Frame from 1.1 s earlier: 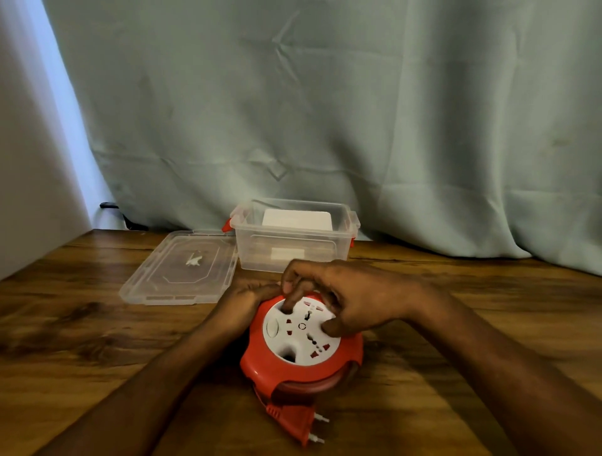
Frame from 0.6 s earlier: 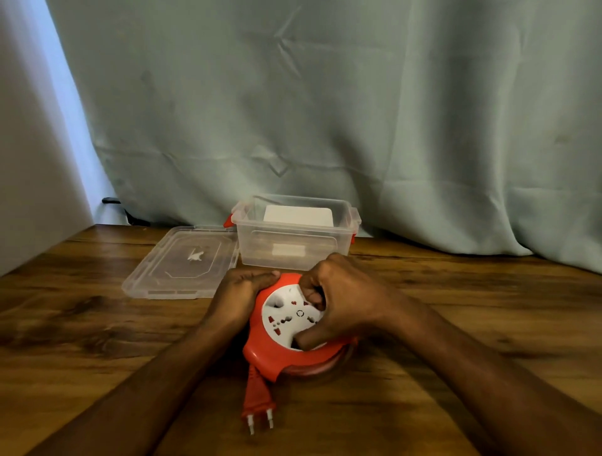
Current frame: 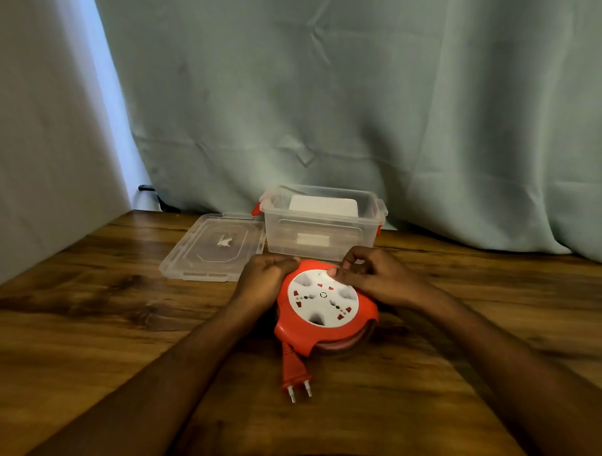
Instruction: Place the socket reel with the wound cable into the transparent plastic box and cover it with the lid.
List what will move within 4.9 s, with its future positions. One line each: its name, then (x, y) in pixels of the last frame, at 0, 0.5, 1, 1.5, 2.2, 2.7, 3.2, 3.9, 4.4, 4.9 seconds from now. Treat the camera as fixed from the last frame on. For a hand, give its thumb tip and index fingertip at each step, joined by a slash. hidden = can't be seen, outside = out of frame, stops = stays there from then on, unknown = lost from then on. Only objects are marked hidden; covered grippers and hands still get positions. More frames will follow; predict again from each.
red and white socket reel: (325, 304) (316, 351) (316, 352) (316, 352) (320, 345) (341, 188) (306, 233) (325, 258) stops
transparent plastic box: (321, 223) (321, 223) (324, 226) (322, 261) (321, 255) (324, 270) (322, 271) (315, 261) stops
transparent plastic lid: (217, 246) (217, 246) (217, 246) (217, 246) (217, 246) (217, 246) (217, 246) (209, 243) (211, 216) (288, 171)
left hand: (296, 257)/(305, 270) (323, 291)/(313, 296) (274, 210)/(266, 205) (258, 240)/(258, 222) (258, 240)/(257, 222) (258, 235)/(253, 218) (254, 235)/(245, 219) (228, 261)/(233, 241) (206, 219)/(203, 214) (185, 93)/(211, 114)
right hand: (329, 268)/(340, 270) (335, 255)/(351, 264) (379, 217)/(386, 216) (384, 259)/(424, 263) (325, 330)/(334, 307) (357, 183)/(384, 170) (319, 221)/(340, 207) (380, 234)/(391, 219) (381, 237)/(387, 221) (428, 218)/(423, 209)

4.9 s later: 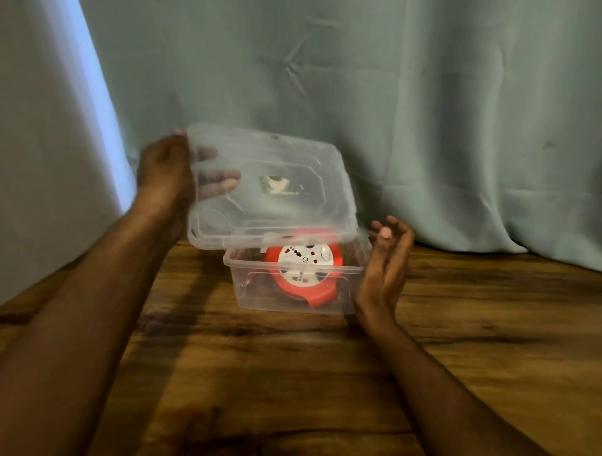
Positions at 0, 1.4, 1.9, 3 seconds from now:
red and white socket reel: (304, 266) (304, 266) (304, 266) (303, 229)
transparent plastic box: (297, 271) (297, 271) (297, 271) (300, 232)
transparent plastic lid: (272, 188) (299, 239) (299, 240) (302, 210)
left hand: (179, 130)/(201, 146) (245, 217)/(243, 221) (246, 221)/(225, 226) (274, 215)/(271, 223)
right hand: (387, 229)/(386, 221) (355, 243)/(362, 247) (363, 238)/(368, 241) (332, 217)/(334, 224)

